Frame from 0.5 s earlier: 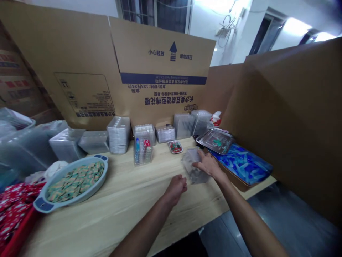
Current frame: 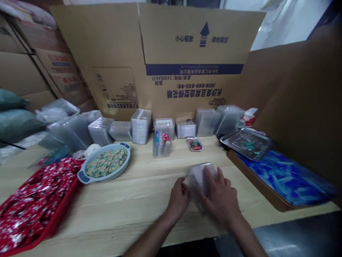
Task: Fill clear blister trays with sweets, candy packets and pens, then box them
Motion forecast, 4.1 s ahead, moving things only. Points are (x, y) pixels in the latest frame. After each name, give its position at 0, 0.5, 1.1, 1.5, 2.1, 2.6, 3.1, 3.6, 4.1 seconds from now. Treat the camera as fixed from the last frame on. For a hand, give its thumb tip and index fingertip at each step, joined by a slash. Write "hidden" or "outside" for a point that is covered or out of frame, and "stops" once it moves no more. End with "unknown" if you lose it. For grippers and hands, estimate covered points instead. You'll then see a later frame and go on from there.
stack of empty clear blister trays: (202, 186) (175, 190) (177, 189) (188, 185) (195, 183) (219, 180) (218, 177) (218, 176) (222, 176)
clear blister tray: hidden hidden (164, 196) (159, 191) (159, 190) (158, 189) (161, 171) (142, 181) (142, 181)
clear blister tray: hidden hidden hidden hidden hidden (188, 191) (180, 168) (165, 176) (165, 176)
left hand: (192, 186)/(188, 182) (167, 186)/(168, 189) (161, 185)/(158, 194) (164, 185)/(164, 186) (188, 179)/(185, 185) (182, 193)/(180, 182) (179, 183)/(179, 170) (199, 180)/(199, 174) (215, 173)/(214, 174)
right hand: (201, 185)/(208, 168) (177, 197)/(178, 179) (175, 201)/(166, 186) (186, 194)/(182, 175) (193, 193)/(184, 178) (220, 180)/(213, 170) (219, 177)/(211, 168) (219, 178)/(213, 164) (222, 178)/(215, 162)

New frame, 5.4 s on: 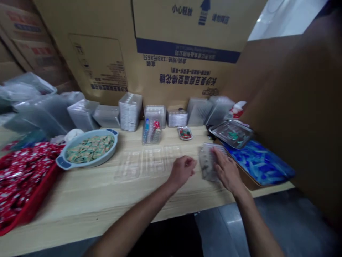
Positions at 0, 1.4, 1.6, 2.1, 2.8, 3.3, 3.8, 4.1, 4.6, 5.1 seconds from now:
stack of empty clear blister trays: (213, 162) (203, 155) (194, 156) (148, 166) stops
clear blister tray: hidden (164, 205) (169, 195) (164, 195) stops
left hand: (195, 161)/(195, 165) (160, 225)/(159, 204) (174, 232)/(176, 206) (154, 183)/(149, 168) (90, 157)/(95, 151) (92, 143)/(91, 139) (92, 148)/(91, 148) (87, 147)/(87, 142) (92, 149)/(90, 149) (87, 149)/(87, 142)
right hand: (215, 163)/(213, 148) (207, 150)/(203, 140) (202, 154)/(201, 143) (169, 182)/(169, 170) (169, 178)/(165, 172) (112, 155)/(108, 150) (96, 153)/(94, 154) (96, 150)/(94, 152) (95, 153)/(92, 156) (96, 148)/(91, 144)

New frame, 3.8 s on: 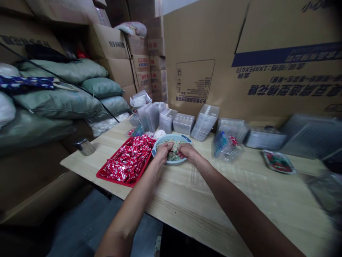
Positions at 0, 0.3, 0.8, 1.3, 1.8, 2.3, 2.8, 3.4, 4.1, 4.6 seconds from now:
small green wrapped sweet: hidden hidden hidden (174, 142) (177, 143) (173, 143) (184, 146) (215, 183) (212, 180) hidden
left hand: (176, 144)/(175, 144) (172, 143)/(172, 139) (177, 146)/(175, 145) (173, 144)/(174, 139) (174, 146)/(176, 141) (171, 144)/(173, 137) (182, 144)/(184, 141) (209, 181)/(213, 183) (206, 179)/(209, 181) (181, 153)/(184, 151)
right hand: (177, 150)/(177, 150) (178, 147)/(177, 148) (177, 149)/(176, 152) (179, 146)/(175, 141) (179, 144)/(178, 144) (181, 146)/(177, 139) (188, 148)/(181, 141) (229, 199)/(216, 192) (229, 196)/(212, 182) (218, 194)/(209, 193)

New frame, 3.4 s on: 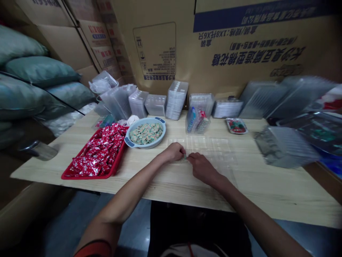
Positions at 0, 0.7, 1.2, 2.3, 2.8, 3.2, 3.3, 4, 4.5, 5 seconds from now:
left hand: (181, 156)/(185, 157) (179, 155)/(182, 156) (153, 136)/(156, 134) (153, 135)/(149, 129) (147, 128)/(145, 127) (150, 133)/(149, 126) (149, 132)/(148, 126) (148, 133)/(147, 129) (146, 132)/(146, 127) (147, 131)/(146, 125)
right hand: (197, 166)/(187, 163) (198, 164)/(184, 156) (189, 165)/(183, 166) (152, 134)/(150, 132) (151, 130)/(152, 128) stops

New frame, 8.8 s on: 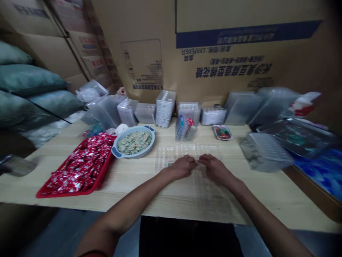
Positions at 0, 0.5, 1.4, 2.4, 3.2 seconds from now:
left hand: (190, 170)/(197, 171) (142, 151)/(143, 148) (138, 144)/(136, 143) (135, 145)/(134, 140) (135, 144)/(135, 140)
right hand: (212, 169)/(198, 165) (205, 167)/(194, 166) (143, 147)/(139, 145) (137, 144)/(136, 143) (142, 145)/(136, 140)

